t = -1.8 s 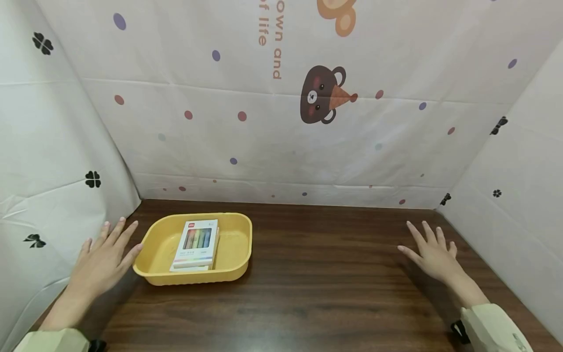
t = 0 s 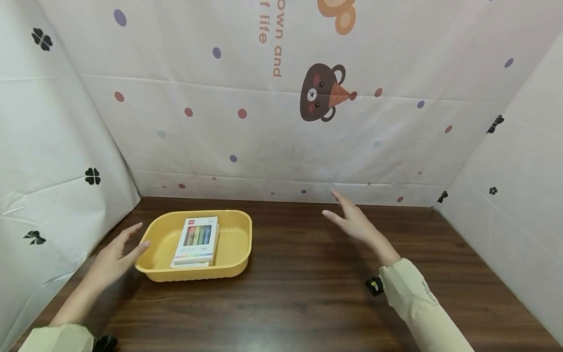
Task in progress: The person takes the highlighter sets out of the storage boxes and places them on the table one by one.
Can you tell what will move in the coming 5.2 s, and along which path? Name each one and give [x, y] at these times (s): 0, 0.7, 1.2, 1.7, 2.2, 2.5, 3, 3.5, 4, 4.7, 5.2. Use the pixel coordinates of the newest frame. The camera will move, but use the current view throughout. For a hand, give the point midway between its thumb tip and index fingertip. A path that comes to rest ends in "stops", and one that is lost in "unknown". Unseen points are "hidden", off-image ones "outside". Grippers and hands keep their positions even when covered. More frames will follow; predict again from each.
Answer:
left hand: [142, 233] [147, 239] [152, 240] [155, 242] stops
right hand: [330, 201] [299, 194] [270, 195] [239, 207] [215, 225] [207, 235] [199, 244] [200, 242] [201, 240] stops

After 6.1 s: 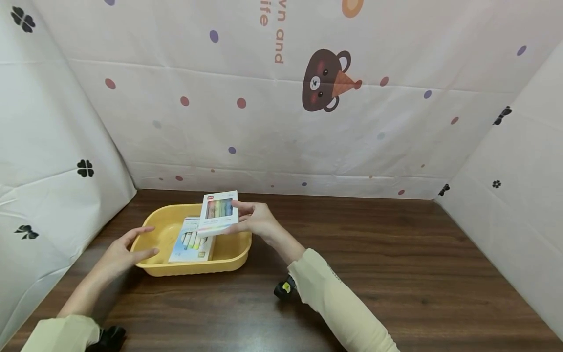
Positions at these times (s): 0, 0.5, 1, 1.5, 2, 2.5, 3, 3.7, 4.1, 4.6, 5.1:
white highlighter box with red logo: [219, 212] [241, 204] [259, 202] [274, 201] [282, 207] [284, 215] [282, 221] [282, 227] [282, 228] [282, 231] [283, 233]
right hand: [227, 218] [251, 210] [269, 207] [284, 208] [293, 213] [294, 221] [292, 227] [291, 231] [291, 234] [293, 238] [300, 236]

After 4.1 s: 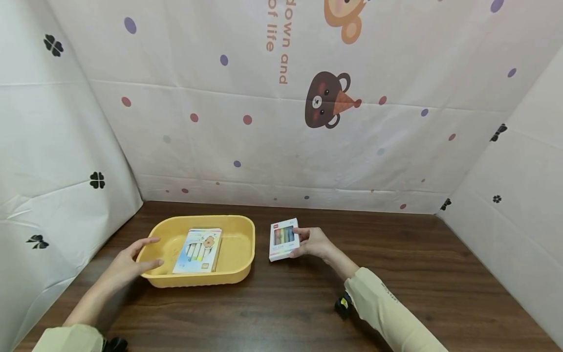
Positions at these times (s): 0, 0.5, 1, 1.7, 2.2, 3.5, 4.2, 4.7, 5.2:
right hand: [293, 245] [295, 249] [302, 247] [296, 233] [287, 225] [253, 225] [233, 232] [223, 239] [214, 247]

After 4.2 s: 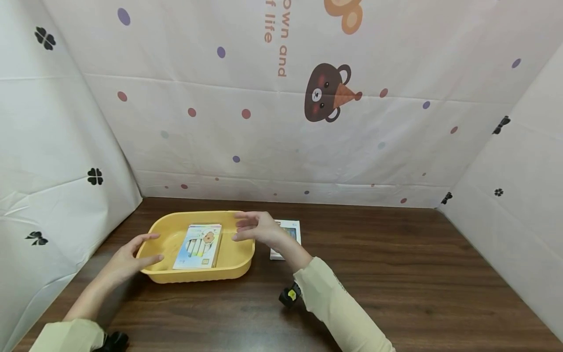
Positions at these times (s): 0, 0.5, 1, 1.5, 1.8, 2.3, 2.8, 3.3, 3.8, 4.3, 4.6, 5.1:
blue cartoon highlighter box: [198, 246] [198, 246] [198, 246] [198, 246] [198, 246] [197, 247] [199, 245] [200, 243] [200, 241] [200, 236] stops
right hand: [233, 228] [223, 235] [214, 243] [207, 248] [205, 251] [204, 253] [206, 251] [206, 249] [206, 247] [206, 242] stops

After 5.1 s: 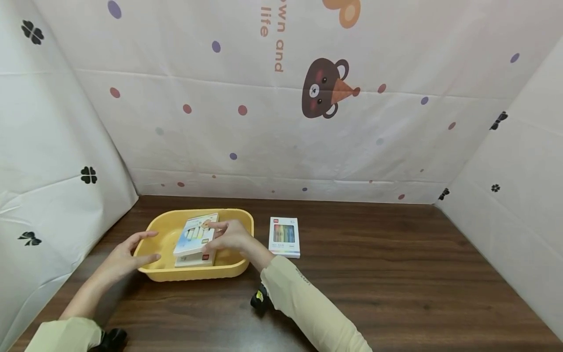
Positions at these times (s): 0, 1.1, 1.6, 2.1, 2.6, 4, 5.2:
blue cartoon highlighter box: [196, 234] [206, 230] [218, 233] [236, 237] [250, 243] [268, 283] [263, 302]
right hand: [202, 239] [216, 235] [227, 237] [246, 242] [263, 249] [282, 291] [277, 310]

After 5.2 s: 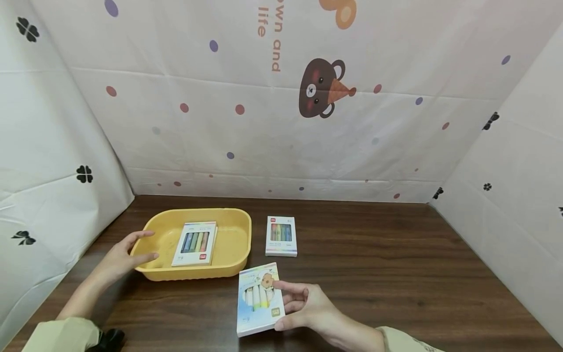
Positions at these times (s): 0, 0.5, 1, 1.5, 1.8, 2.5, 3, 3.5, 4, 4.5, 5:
blue cartoon highlighter box: [260, 299] [255, 303] [251, 305] stops
right hand: [274, 307] [268, 311] [264, 314] [265, 319] [268, 319] [274, 312] [273, 295] [267, 278] [256, 260] [243, 242] [247, 228]

